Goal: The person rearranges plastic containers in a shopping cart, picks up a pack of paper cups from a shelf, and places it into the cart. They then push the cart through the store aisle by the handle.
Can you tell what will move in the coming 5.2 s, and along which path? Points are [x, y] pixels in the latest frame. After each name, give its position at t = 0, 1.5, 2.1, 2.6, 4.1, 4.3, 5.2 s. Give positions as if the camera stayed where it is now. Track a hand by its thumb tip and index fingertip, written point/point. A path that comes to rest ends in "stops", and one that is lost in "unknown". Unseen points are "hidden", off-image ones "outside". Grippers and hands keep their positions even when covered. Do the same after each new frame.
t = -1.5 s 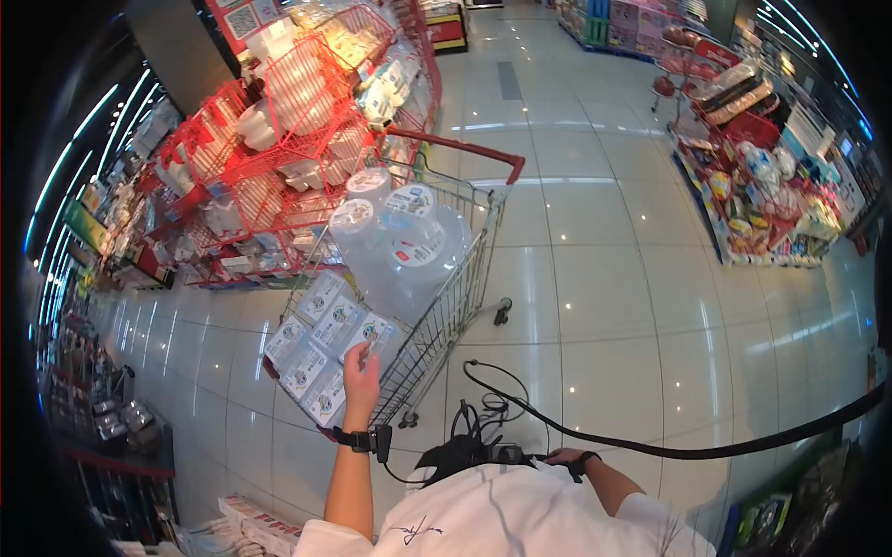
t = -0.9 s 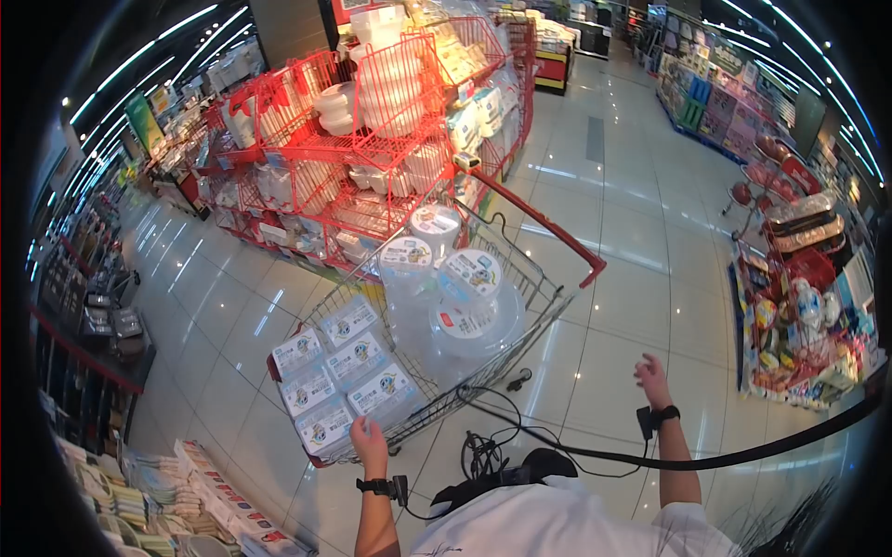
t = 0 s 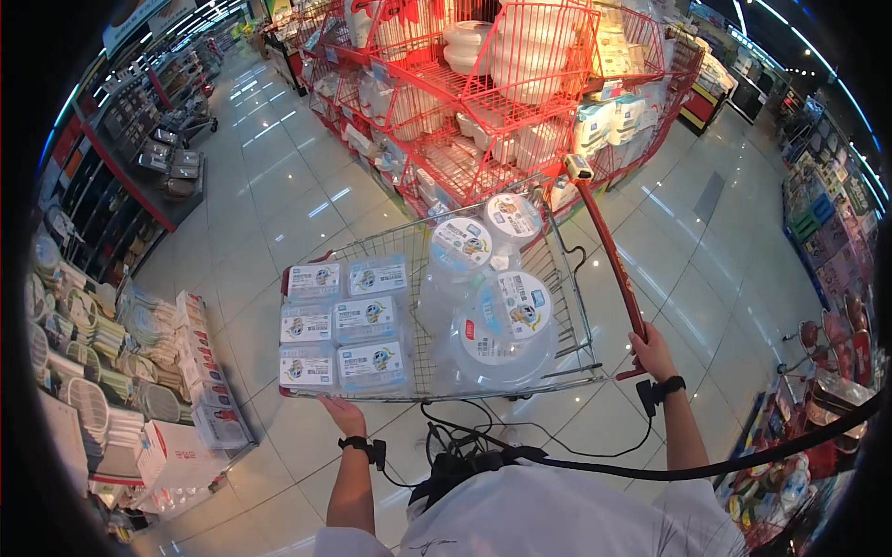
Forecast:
metal shopping cart with red handle: [435, 313] [439, 314] [411, 306] [364, 282] [320, 246] stops
left hand: [335, 397]/[319, 392] [322, 375]/[304, 378] [310, 389]/[296, 395] [300, 387]/[297, 391] [307, 345]/[307, 353] [301, 342]/[306, 346] [350, 251]/[337, 238]
right hand: [632, 334]/[634, 333] [597, 350]/[604, 339] [561, 288]/[567, 280] [499, 214]/[503, 210] [403, 132]/[411, 130] [401, 130]/[409, 128] [514, 252]/[514, 259]

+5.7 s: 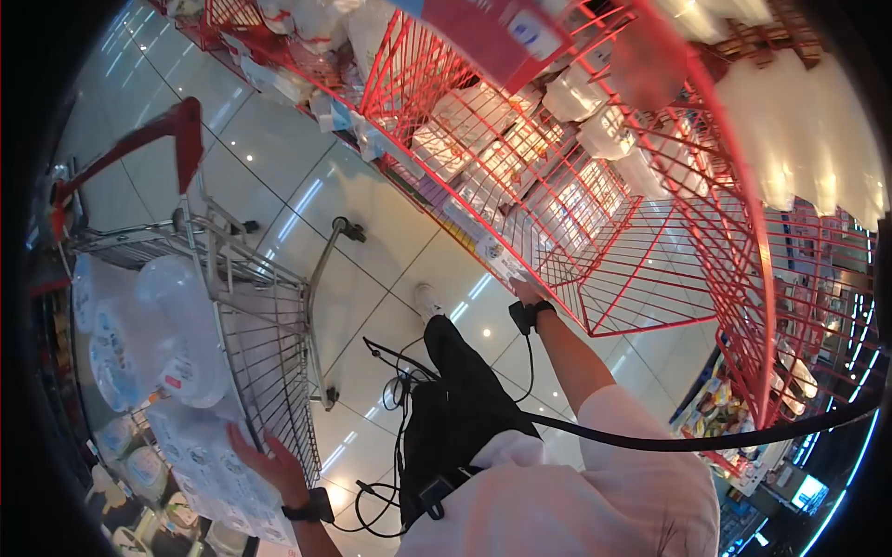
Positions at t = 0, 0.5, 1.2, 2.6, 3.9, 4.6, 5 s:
metal shopping cart with red handle: [216, 355] [208, 372] stops
wrapped pack of rectangular plastic containers: [502, 259] [503, 254] [505, 252] [273, 495] [191, 516] [156, 456] [154, 451]
left hand: [263, 432]/[235, 422] [399, 247]/[400, 234] [490, 249]/[477, 233] [287, 542]/[261, 522] [214, 553]/[205, 534] [172, 481]/[178, 474] [185, 510]/[186, 499]
right hand: [505, 277]/[520, 272] [513, 275]/[517, 282] [513, 270]/[515, 264] [299, 518]/[274, 475] [188, 521]/[172, 493] [149, 454]/[143, 432] [154, 439]/[153, 412]

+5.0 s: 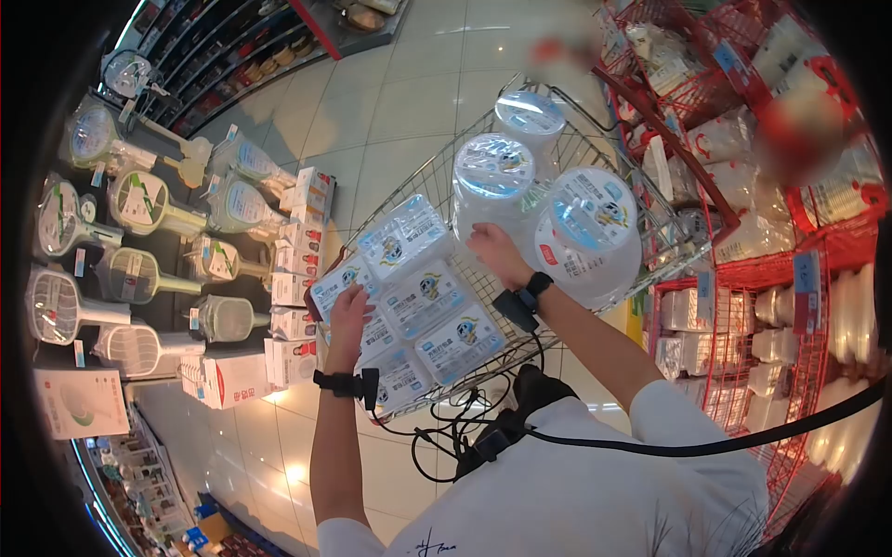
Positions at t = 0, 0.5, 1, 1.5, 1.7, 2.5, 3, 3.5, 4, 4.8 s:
left hand: [362, 291]/[361, 285] [424, 336]/[428, 317] [605, 405]/[614, 387] [659, 365]/[659, 355] [652, 356]/[650, 346] [668, 350]/[674, 333] [666, 350]/[667, 335] [665, 357]/[668, 345] [659, 373]/[673, 356] [630, 434]/[646, 409]
right hand: [468, 240]/[473, 227] [555, 326]/[549, 305] [671, 400]/[672, 383] [653, 397]/[656, 388] [663, 383]/[655, 381] [666, 379]/[669, 382] [671, 376]/[668, 379] [671, 379]/[665, 375] [663, 386]/[661, 382] [688, 410]/[688, 375]

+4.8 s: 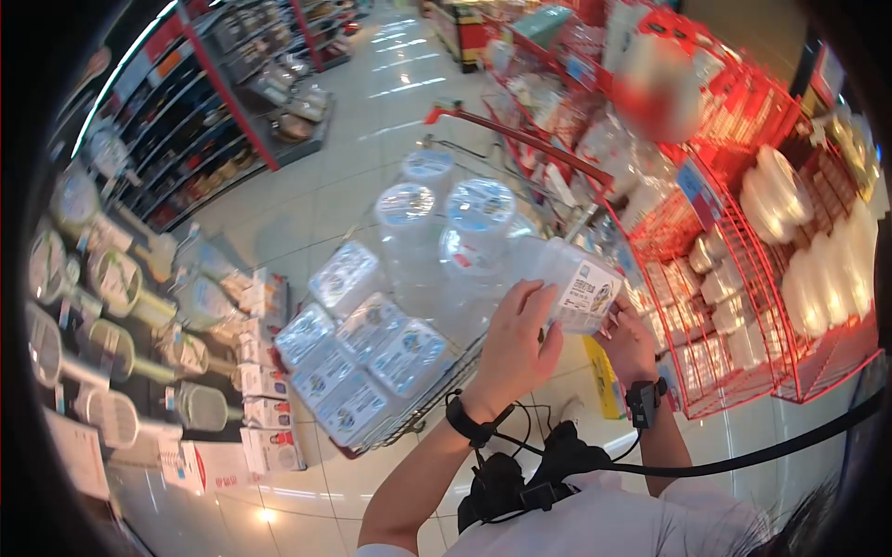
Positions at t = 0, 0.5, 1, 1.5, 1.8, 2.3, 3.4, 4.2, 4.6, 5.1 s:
wrapped pack of rectangular plastic containers: [574, 285] [369, 328] [359, 320] [363, 322] [356, 310] stops
left hand: [555, 325]/[551, 291] [355, 374]/[339, 352] [350, 364]/[334, 347] [339, 363]/[322, 351] [346, 361]/[333, 340] [504, 347]/[507, 319] [577, 328]/[583, 318] [654, 366]/[659, 349] [671, 346]/[677, 346] [669, 343]/[670, 341]
right hand: [621, 314]/[609, 293] [402, 316]/[399, 297] [380, 303]/[386, 280] [388, 307]/[389, 285] [497, 334]/[495, 315] [628, 379]/[633, 364] [619, 407]/[627, 401] [662, 406]/[659, 408] [674, 405]/[672, 395] [652, 400]/[656, 396]

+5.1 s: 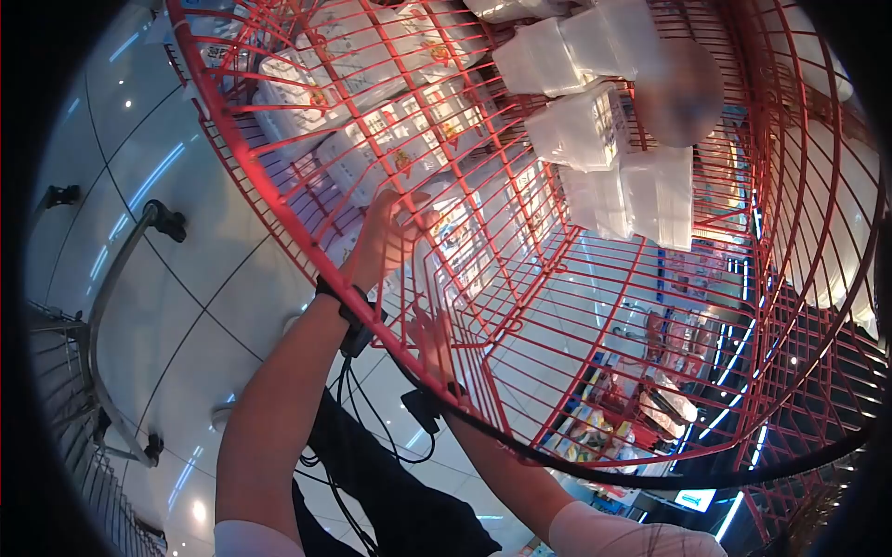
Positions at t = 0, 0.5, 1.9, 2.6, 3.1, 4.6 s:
wrapped pack of rectangular plastic containers: [439, 251] [336, 303] hidden hidden hidden hidden
left hand: [415, 209]/[418, 193] [294, 259]/[301, 243] unknown
right hand: [408, 329]/[414, 307] [324, 377]/[348, 329] unknown

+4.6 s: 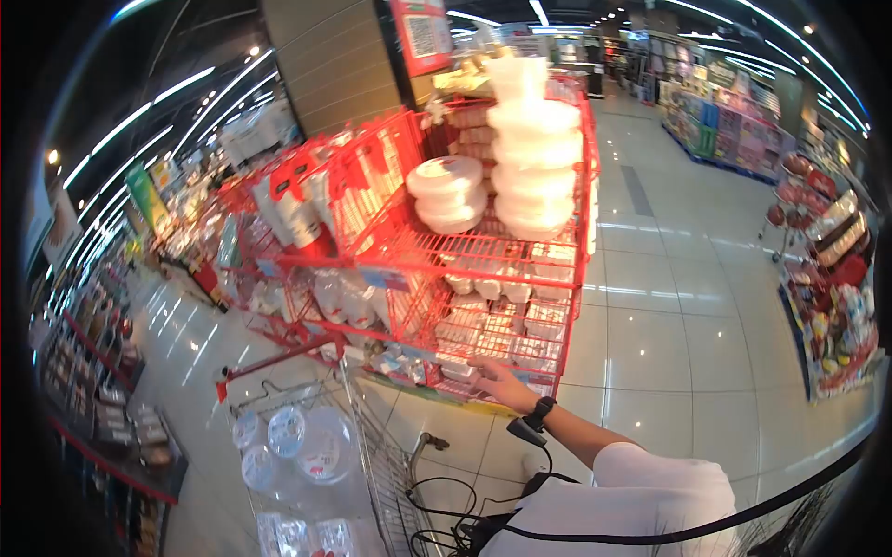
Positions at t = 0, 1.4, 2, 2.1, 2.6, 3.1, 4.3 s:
left hand: outside/[320, 555] [446, 388]/[439, 385] [552, 480]/[535, 480] [563, 475]/[545, 475] [624, 390]/[617, 384] [654, 272]/[648, 268] [622, 152]/[613, 138]
right hand: [472, 379]/[466, 365] [598, 274]/[590, 272] [632, 267]/[622, 254] [645, 264]/[633, 252] [675, 237]/[662, 232] [673, 208]/[663, 207] [614, 135]/[607, 132]

